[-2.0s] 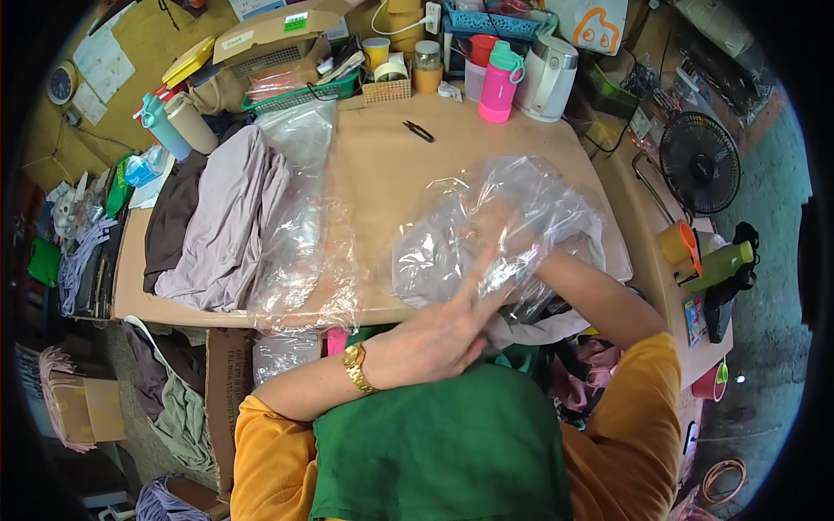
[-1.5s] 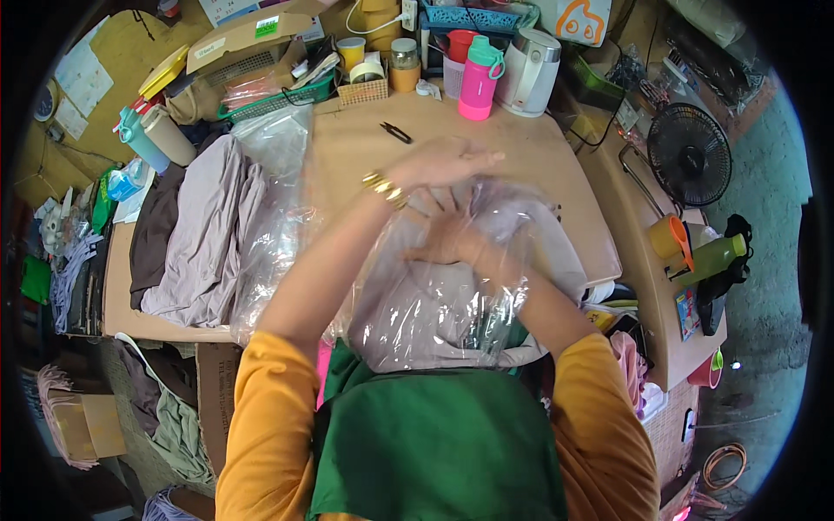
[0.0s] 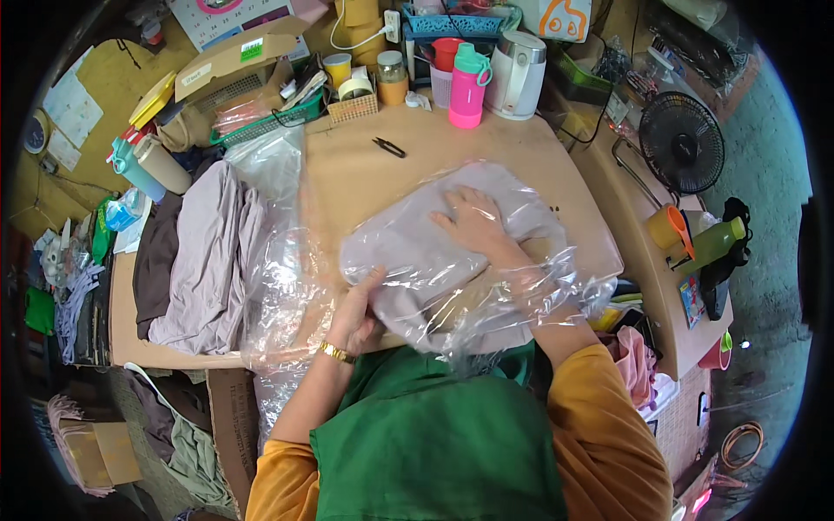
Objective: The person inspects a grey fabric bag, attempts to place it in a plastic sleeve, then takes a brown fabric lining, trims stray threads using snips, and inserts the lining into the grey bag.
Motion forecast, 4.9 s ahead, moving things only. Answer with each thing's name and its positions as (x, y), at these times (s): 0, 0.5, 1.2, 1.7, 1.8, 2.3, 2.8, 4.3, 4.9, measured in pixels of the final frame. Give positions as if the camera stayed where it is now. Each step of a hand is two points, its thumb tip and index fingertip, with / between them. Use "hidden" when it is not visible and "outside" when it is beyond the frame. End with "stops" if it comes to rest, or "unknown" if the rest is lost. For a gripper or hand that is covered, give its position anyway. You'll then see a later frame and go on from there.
grey fabric shoulder bag: (437, 241) (428, 237) (329, 120) (318, 262) (314, 252) (350, 271) (345, 275) (288, 282) (305, 296)
clear plastic sleeve: (476, 267) (479, 248) (403, 130) (388, 250) (398, 243) (419, 258) (422, 252) (378, 267) (365, 271)
left hand: (379, 268)/(387, 266) (386, 292)/(384, 280) (264, 105)/(285, 96) (285, 323)/(292, 319) (293, 331)/(295, 334) (290, 190)/(277, 213) (295, 197)/(278, 193) (388, 246)/(382, 209) (230, 257)/(220, 245)
right hand: (438, 216)/(458, 187) (429, 193)/(438, 155) (528, 154)/(523, 123) (537, 195)/(535, 214) (564, 189)/(562, 206) (494, 147)/(516, 150) (553, 154)/(563, 166) (444, 232)/(443, 226) (509, 207)/(520, 200)

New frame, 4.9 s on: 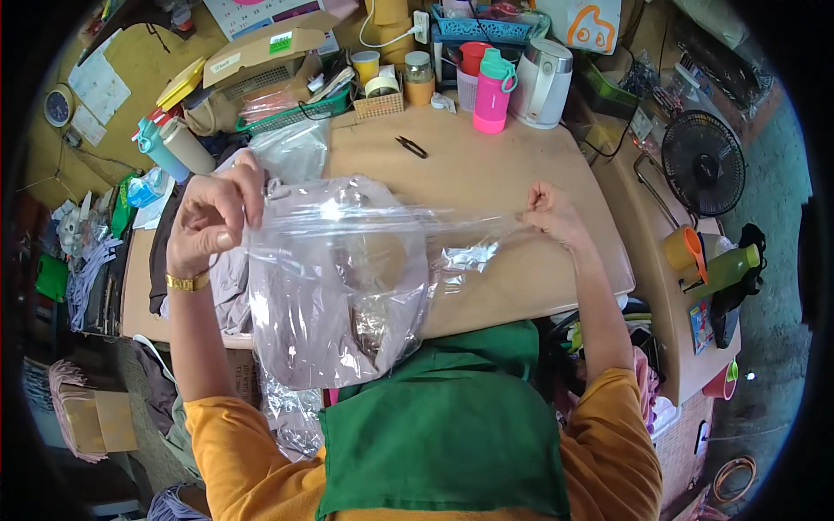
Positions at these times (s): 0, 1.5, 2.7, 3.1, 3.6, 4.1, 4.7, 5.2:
grey fabric shoulder bag: (313, 287) (335, 285) (337, 267) (338, 266) (340, 267) (336, 270) stops
left hand: (239, 244)/(232, 232) (192, 181)/(189, 190) (458, 249)/(443, 158) (428, 266)/(450, 225) (441, 255)/(445, 245) (433, 282)/(429, 280) (445, 269)/(444, 255) (443, 271)/(441, 257)
right hand: (521, 214)/(533, 208) (584, 163)/(585, 173) (462, 212)/(463, 200) (458, 208)/(465, 199) (447, 222)/(440, 225) (485, 224)/(481, 211) (450, 241)/(444, 240) (447, 258)/(455, 257)

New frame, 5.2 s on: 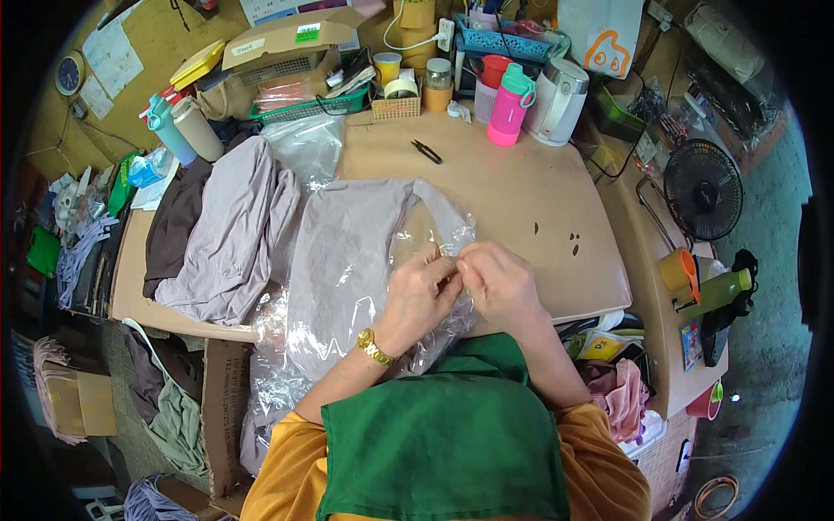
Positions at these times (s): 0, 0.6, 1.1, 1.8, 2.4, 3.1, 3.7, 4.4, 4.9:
grey fabric shoulder bag: (347, 271) (347, 269) (349, 270) (380, 297) (509, 259) (499, 250) (501, 251) (307, 375) (233, 436)
clear plastic sleeve: (380, 276) (383, 275) (384, 276) (425, 263) (450, 267) (412, 263) (415, 262) (258, 339) (211, 375)
left hand: (457, 276)/(457, 262) (466, 286)/(466, 268) (472, 292)/(479, 269) (471, 169)/(465, 150) (318, 276)/(326, 281) (243, 237)/(238, 244) (306, 296)/(301, 284) (253, 296)/(262, 277) (239, 447)/(233, 432)
right hand: (465, 263)/(473, 262) (477, 276)/(475, 267) (480, 276)/(470, 284) (496, 223)/(487, 217) (563, 242)/(568, 218) (481, 204)/(491, 182) (485, 201)/(495, 180) (250, 280)/(237, 248) unknown

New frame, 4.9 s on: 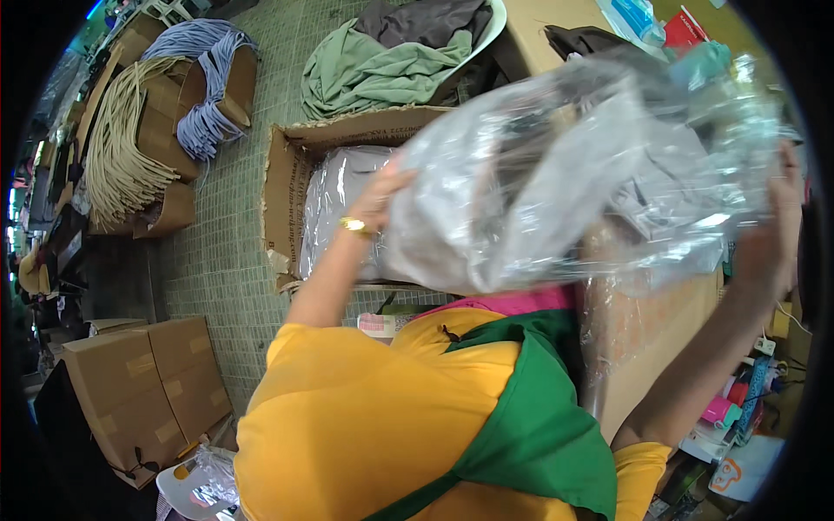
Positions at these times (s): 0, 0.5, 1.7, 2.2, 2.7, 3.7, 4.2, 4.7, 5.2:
grey fabric shoulder bag: (476, 202) (352, 206) (500, 223) stops
clear plastic sleeve: (573, 182) (404, 212) (503, 211) stops
grey bag with brown lining: (639, 117) (639, 117) (677, 166) (677, 172) (680, 185) (680, 185) (680, 185) (649, 364) (633, 371)
black thread snips: (697, 346) (697, 346) (699, 354) (698, 354) (698, 354) (698, 354) (692, 351) (666, 405) (668, 416)
left hand: (412, 178)/(417, 159) (395, 257)/(380, 200) (687, 239)/(681, 227) (641, 273)/(662, 243) (644, 266)/(664, 241) (650, 247)/(658, 228) (694, 412)/(709, 404) unknown

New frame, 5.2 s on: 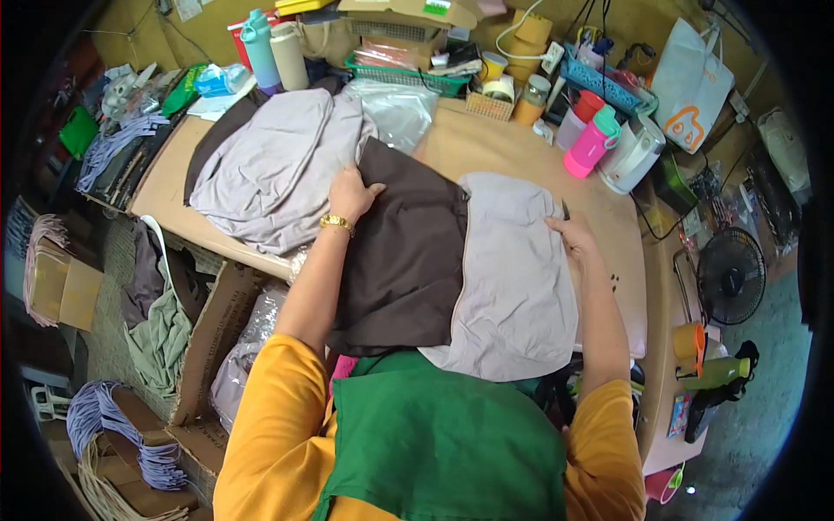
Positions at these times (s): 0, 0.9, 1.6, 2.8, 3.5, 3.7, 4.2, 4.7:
grey bag with brown lining: (463, 267) (515, 272) (497, 268) (511, 268) (502, 281) (500, 284) (497, 283) (495, 294)
black thread snips: (566, 212) hidden (555, 247) (567, 249) (496, 195) (495, 202) (505, 211) (513, 225)
left hand: (377, 177)/(348, 159) (387, 278)/(407, 275) (479, 268)/(486, 230) (394, 172)/(373, 165) (413, 184)/(422, 185) (364, 177)/(375, 175) (350, 161)/(351, 152) (427, 192)/(433, 194)
right hand: (553, 208)/(560, 201) (599, 263)/(599, 266) (531, 250)/(538, 250) (548, 260)/(552, 258) (460, 202)/(469, 205) (461, 204)/(474, 212) (474, 210)/(484, 211) (479, 216)/(488, 218)

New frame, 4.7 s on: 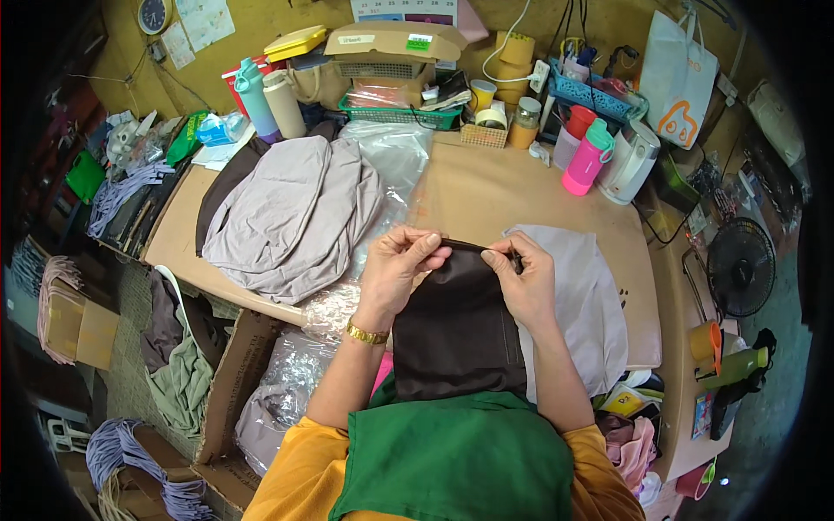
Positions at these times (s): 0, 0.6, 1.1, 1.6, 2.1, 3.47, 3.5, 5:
grey bag with brown lining: (506, 326) (514, 334) (507, 334) (553, 315) (557, 315) (554, 317) (553, 318) (547, 312)
black thread snips: (516, 260) (481, 241) (494, 245) (586, 237) (537, 228) (546, 229) (548, 230) (568, 222)
left hand: (432, 235)/(438, 237) (443, 225)/(456, 238) (450, 233)/(461, 243) (467, 232)/(478, 246) (461, 228)/(447, 203) (443, 220)/(453, 224) (433, 216)/(437, 213) (460, 273)/(443, 274)
right hand: (483, 254)/(493, 254) (493, 255)/(495, 235) (499, 241)/(509, 228) (568, 235)/(574, 224) (512, 230)/(516, 235) (519, 234)/(530, 244) (518, 234)/(529, 244) (541, 218)/(546, 230)

